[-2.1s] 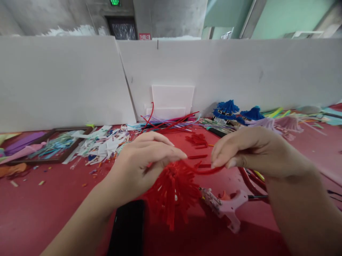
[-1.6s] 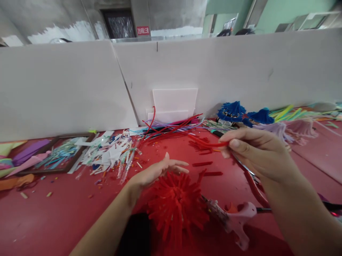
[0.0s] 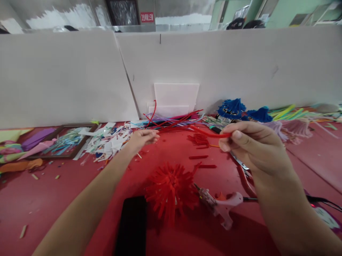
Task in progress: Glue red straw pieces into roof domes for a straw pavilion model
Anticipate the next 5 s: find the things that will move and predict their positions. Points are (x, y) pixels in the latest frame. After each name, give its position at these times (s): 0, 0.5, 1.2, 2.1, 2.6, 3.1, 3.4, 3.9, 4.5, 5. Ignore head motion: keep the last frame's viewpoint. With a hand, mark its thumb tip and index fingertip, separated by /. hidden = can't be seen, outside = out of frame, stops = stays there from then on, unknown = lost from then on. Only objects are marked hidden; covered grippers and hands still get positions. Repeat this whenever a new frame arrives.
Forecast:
red straw pavilion roof dome: (171, 189) (171, 189) (178, 191) (181, 190) (181, 188) (177, 190) (176, 189) (175, 192) stops
red straw piece: (211, 134) (197, 191) (190, 201) hidden hidden hidden hidden hidden hidden hidden
left hand: (157, 133)/(159, 134) (155, 166)/(162, 152) (174, 185)/(174, 166) (185, 187)/(186, 167) (183, 185)/(187, 168) (177, 193)/(172, 170) (178, 191)/(171, 167) (174, 190)/(171, 163) (148, 177)/(159, 171) (150, 178)/(158, 176)
right hand: (233, 133)/(229, 131) (218, 205)/(210, 208) (207, 212)/(200, 215) (199, 210)/(193, 212) (200, 211)/(194, 212) (195, 192)/(189, 190) (179, 189)/(172, 172) (177, 189)/(172, 176) (199, 176)/(194, 179) (243, 207)/(225, 193)

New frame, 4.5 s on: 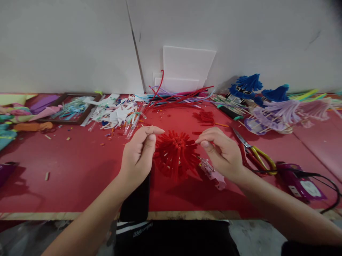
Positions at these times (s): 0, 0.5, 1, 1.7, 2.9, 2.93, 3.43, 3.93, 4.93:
pink hot glue gun: (215, 174) (218, 174) (260, 182) (228, 181) (225, 193) (225, 194) (249, 193) (247, 188) (245, 172)
left hand: (153, 136)/(164, 133) (154, 139)/(162, 137) (162, 146)/(162, 134) (175, 185)/(175, 137) (164, 163)/(172, 141) (164, 163)/(173, 141) (165, 162)/(171, 140) (165, 161)/(170, 140) (184, 132)/(190, 130)
right hand: (201, 140)/(196, 144) (234, 174)/(220, 163) (237, 175)/(232, 165) (226, 175)/(223, 172) (227, 196)/(222, 181) (227, 197)/(222, 182) (243, 189)/(235, 174) unknown

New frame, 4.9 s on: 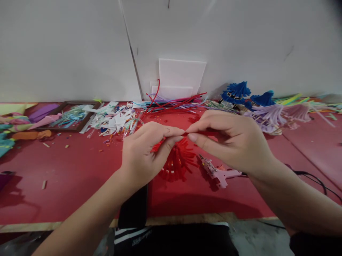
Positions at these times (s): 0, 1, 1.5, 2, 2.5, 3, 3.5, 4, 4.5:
red straw piece: (185, 134) (188, 188) (185, 164) hidden hidden hidden hidden hidden hidden
left hand: (178, 136)/(182, 134) (173, 178)/(171, 182) (170, 154)/(165, 130) (176, 153)/(167, 130) (181, 151)/(168, 126) (182, 154)/(169, 127) (172, 154)/(168, 144) (171, 151)/(172, 144) (171, 151)/(175, 146)
right hand: (191, 134)/(186, 137) (201, 199)/(212, 195) (195, 171)/(198, 179) (194, 174)/(195, 180) (192, 170)/(191, 178) (191, 169)/(190, 176) (194, 163)/(188, 154) (177, 153)/(173, 140) (175, 152)/(172, 145)

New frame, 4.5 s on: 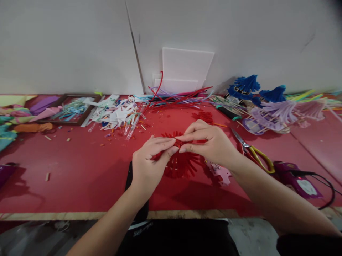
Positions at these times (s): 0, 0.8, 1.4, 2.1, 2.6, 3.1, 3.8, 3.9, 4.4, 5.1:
left hand: (174, 147)/(178, 143) (172, 145)/(172, 135) (184, 151)/(175, 128) (145, 131)/(151, 139) (153, 137)/(152, 137) (154, 138)/(149, 135) (139, 122)/(138, 134) (137, 120)/(136, 135) (133, 121)/(137, 128) (196, 183)/(176, 137)
right hand: (178, 149)/(175, 142) (190, 165)/(183, 133) (195, 171)/(193, 172) (194, 170)/(192, 171) (203, 177)/(197, 169) (209, 173)/(202, 165) (210, 164)/(201, 160) (209, 164)/(201, 159) (203, 168)/(199, 161) (193, 169)/(190, 168)

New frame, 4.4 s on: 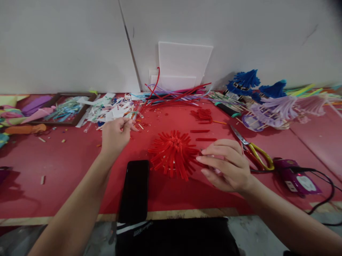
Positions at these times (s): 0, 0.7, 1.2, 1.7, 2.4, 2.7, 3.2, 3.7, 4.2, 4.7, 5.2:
left hand: (129, 120)/(134, 127) (195, 184)/(174, 137) (190, 180)/(177, 139) (188, 183)/(177, 148) (181, 154)/(172, 130) (182, 145)/(178, 129) (181, 145)/(180, 133) (177, 146)/(176, 130) (160, 175)/(168, 162) (154, 163)/(157, 140) (162, 168)/(164, 145)
right hand: (202, 168)/(198, 161) (192, 170)/(189, 169) (192, 172)/(187, 168) (191, 173)/(189, 173) (195, 167)/(192, 162) (194, 164)/(191, 163) (194, 163)/(192, 164) (200, 166)/(191, 162) (201, 167)/(188, 159) (199, 159)/(187, 149) (197, 158)/(184, 152)

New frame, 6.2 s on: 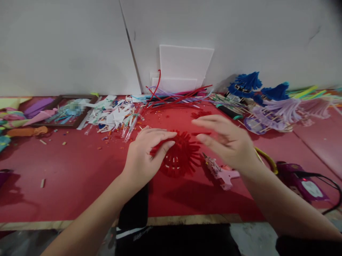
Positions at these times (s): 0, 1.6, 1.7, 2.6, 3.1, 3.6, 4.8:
red straw pavilion roof dome: (176, 154) (175, 151) (171, 150) (174, 148) (175, 148) (175, 147) (170, 148)
pink hot glue gun: (222, 175) (226, 177) (218, 179) (222, 181) (226, 180) (225, 177) (217, 165)
left hand: (171, 142)/(176, 137) (170, 161)/(152, 139) (172, 161)/(149, 139) (165, 159)/(155, 146) (164, 160)/(155, 148) (165, 161)/(157, 147) (165, 158)/(149, 143)
right hand: (199, 136)/(191, 126) (228, 161)/(217, 153) (227, 164)/(214, 154) (230, 180)/(219, 163) (232, 167)/(224, 164) (228, 176)/(222, 165) (228, 168)/(219, 157)

